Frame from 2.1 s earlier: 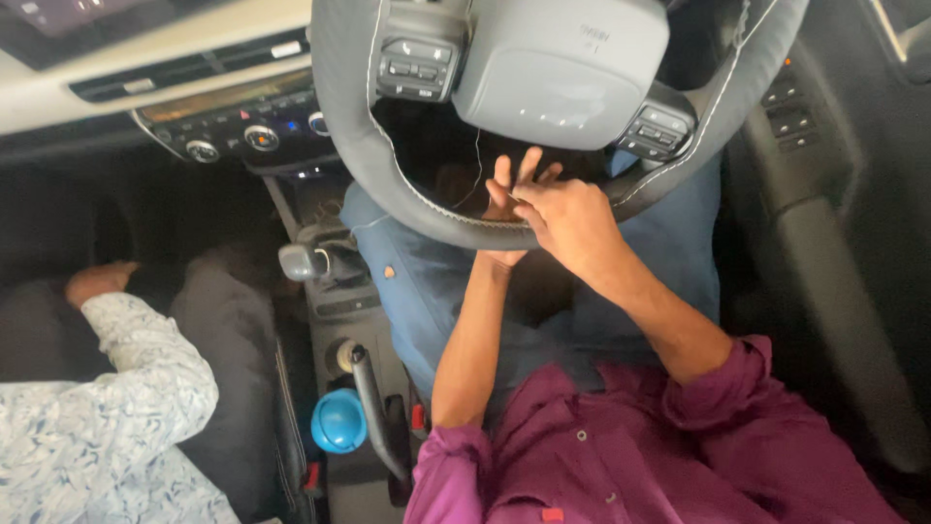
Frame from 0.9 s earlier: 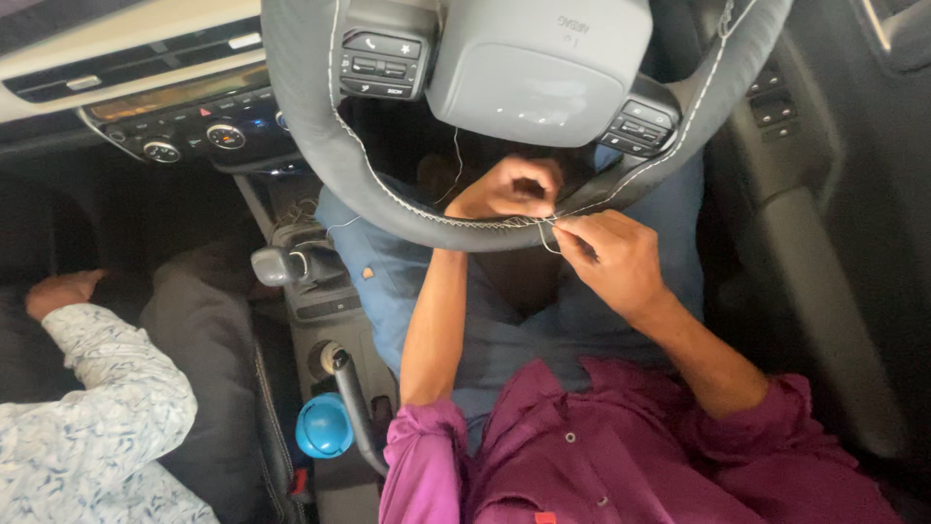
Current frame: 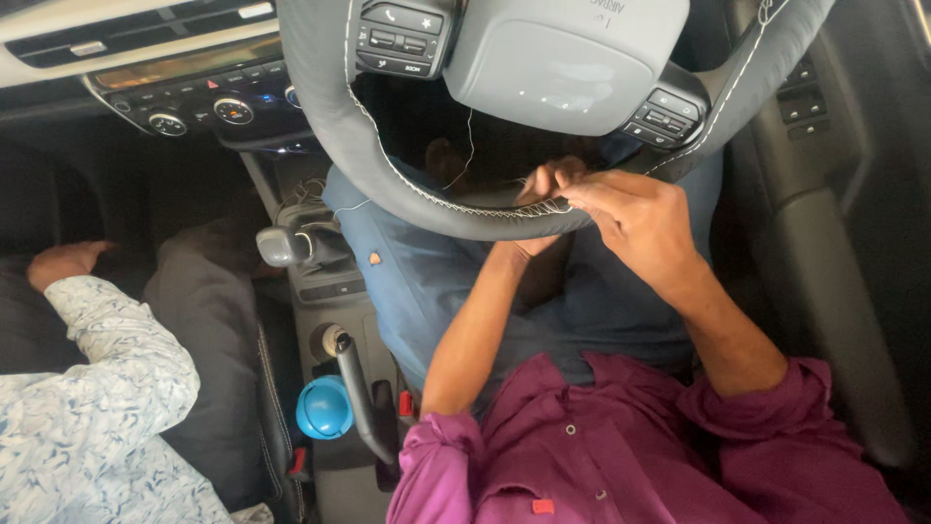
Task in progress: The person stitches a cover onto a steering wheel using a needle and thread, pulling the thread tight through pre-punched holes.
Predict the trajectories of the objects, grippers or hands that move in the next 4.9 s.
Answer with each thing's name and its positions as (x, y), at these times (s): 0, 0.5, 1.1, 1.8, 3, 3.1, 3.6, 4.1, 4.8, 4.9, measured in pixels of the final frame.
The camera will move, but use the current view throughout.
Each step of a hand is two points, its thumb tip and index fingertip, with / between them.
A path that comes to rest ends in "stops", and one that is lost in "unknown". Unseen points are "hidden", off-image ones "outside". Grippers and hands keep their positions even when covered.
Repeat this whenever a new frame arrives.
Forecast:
white stitching thread: (553, 207) (556, 207) (550, 211) (542, 213) (547, 210) (546, 202) (535, 205) (528, 193) (503, 181) (529, 203)
left hand: (540, 174)/(562, 190) (524, 178)/(563, 193) (517, 167)/(569, 177) (514, 172)/(553, 194) (504, 144)/(515, 153) (504, 128)/(514, 142) (527, 142)/(525, 148) (532, 151)/(528, 159) (477, 122)/(477, 143) (501, 135)/(501, 149)
right hand: (581, 199)/(570, 187) (580, 197)/(569, 185) (569, 199)/(558, 187) (565, 209)/(554, 199) (579, 257)/(584, 258) (586, 237)/(581, 239) (535, 132)/(538, 127) (517, 147)/(506, 131) (515, 173)/(513, 148) (516, 165)/(518, 139)

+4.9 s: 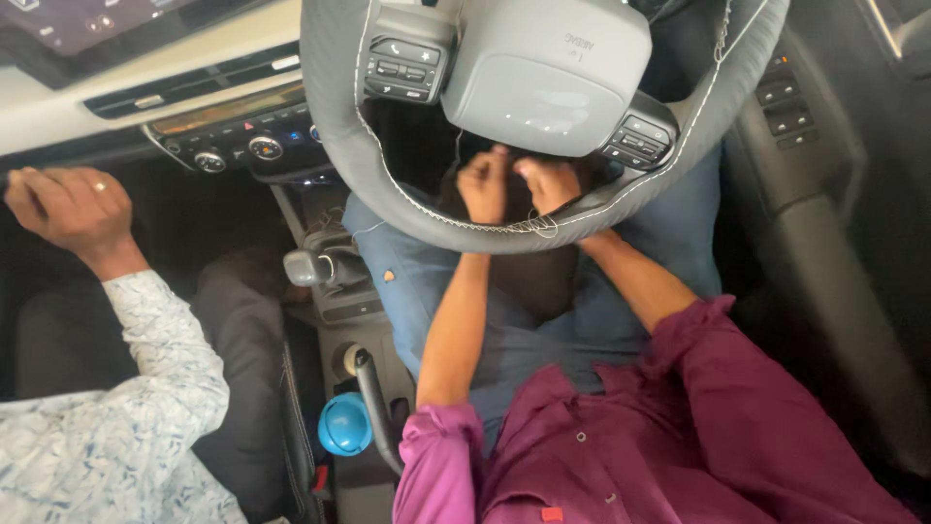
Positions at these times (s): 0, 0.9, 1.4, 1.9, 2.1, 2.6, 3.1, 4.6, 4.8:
white stitching thread: (532, 221) (534, 219) (514, 208) (603, 332) (602, 289) (615, 330) (563, 264) (553, 287) (568, 298)
left hand: (503, 159)/(504, 171) (486, 163)/(502, 148) (484, 193)/(504, 159) (584, 276)/(561, 246) (710, 408)/(739, 373) (539, 305)/(538, 294) (454, 236)/(435, 203) (427, 200)/(400, 165) (445, 247)/(438, 191)
right hand: (517, 186)/(517, 161) (559, 267)/(550, 224) (518, 215)/(518, 203) outside/(698, 498) outside (706, 357)/(726, 377) (558, 278)/(538, 278) (549, 240)/(535, 262) (565, 255)/(549, 275)

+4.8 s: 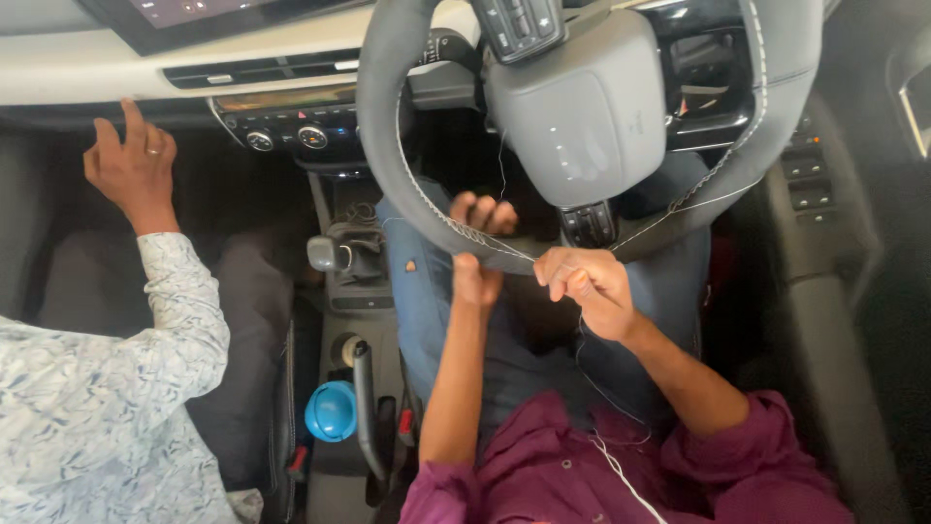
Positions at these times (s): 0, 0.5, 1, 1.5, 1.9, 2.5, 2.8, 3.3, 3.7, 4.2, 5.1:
steering wheel with grey cover: (579, 106) (582, 107) (591, 109) (586, 116) (585, 122) (590, 117) (589, 112) (592, 109) (594, 116) (591, 120) (613, 130)
white stitching thread: (577, 323) (599, 291) (623, 303) (631, 303) (759, 324) (590, 317) (550, 317) (534, 312) (590, 315) (589, 323) (618, 330)
left hand: (467, 255)/(469, 201) (467, 223)/(468, 217) (448, 215)/(455, 207) (465, 236)/(464, 211) (467, 255)/(466, 222) (481, 229)/(468, 223) (488, 230)/(465, 216) (475, 253)/(470, 216) (483, 250)/(483, 218) (480, 240)/(481, 235) (462, 219)/(459, 211)
right hand: (583, 281)/(563, 298) (652, 296)/(647, 319) (732, 344)/(741, 359) (725, 325)/(736, 342) (870, 292)/(841, 284) (517, 315)/(526, 268) (536, 312)/(510, 295) (540, 332)/(550, 331) (546, 271)/(551, 287) (592, 302)/(598, 314) (653, 295)/(649, 316)

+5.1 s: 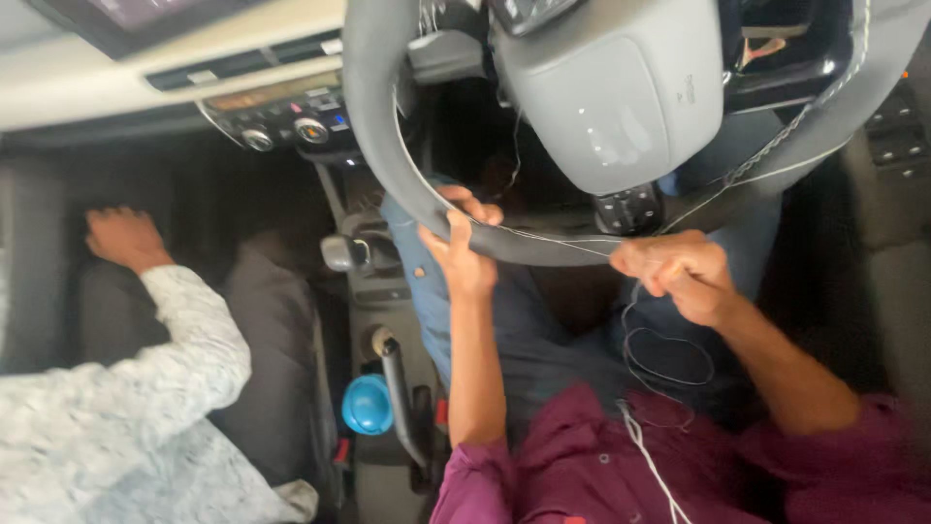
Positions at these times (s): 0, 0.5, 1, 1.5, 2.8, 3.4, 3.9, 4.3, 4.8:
steering wheel with grey cover: (614, 87) (574, 77) (592, 67) (588, 71) (587, 79) stops
white stitching thread: (633, 303) (602, 295) (601, 350) (623, 343) (620, 327) (574, 326) (571, 330) (569, 323) (571, 321)
small metal needle: hidden hidden hidden hidden hidden (589, 236) (600, 240) (589, 226) (578, 210)
left hand: (459, 201)/(455, 193) (553, 222)/(539, 214) (592, 226)/(573, 212) (625, 214)/(617, 196) (583, 325)/(587, 319) (461, 231)/(476, 246) (545, 188)/(558, 186) (581, 221)/(583, 217) (576, 196)/(573, 209)
right hand: (670, 266)/(665, 287) (584, 385)/(608, 369) (610, 356)/(617, 326) (711, 158)/(738, 147) (720, 352)/(820, 284) (611, 264)/(607, 247) (607, 258)/(605, 243) (590, 242)/(593, 232) (593, 227)/(585, 209)

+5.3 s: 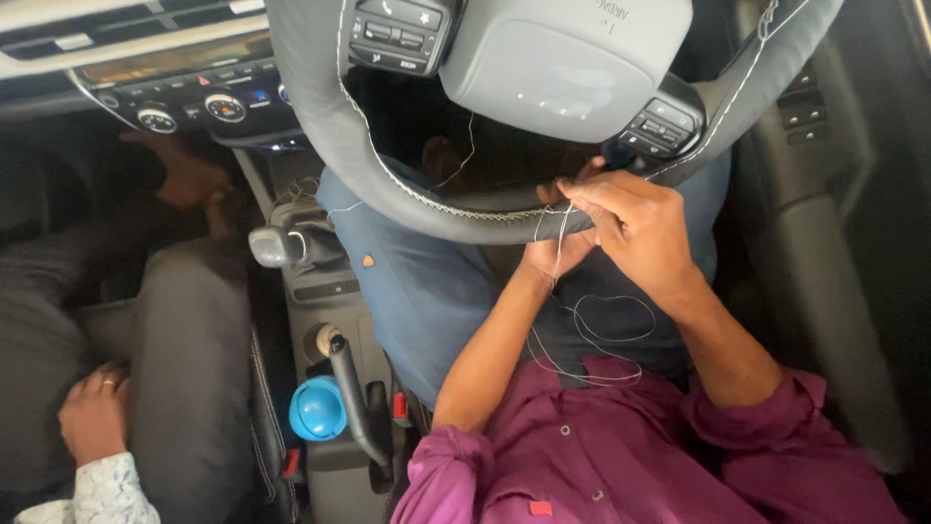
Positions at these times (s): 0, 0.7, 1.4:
left hand: (537, 188)/(584, 179) (537, 177)/(568, 197) (549, 193)/(564, 197)
right hand: (582, 198)/(573, 186) (582, 199)/(574, 189) (583, 229)/(569, 210)

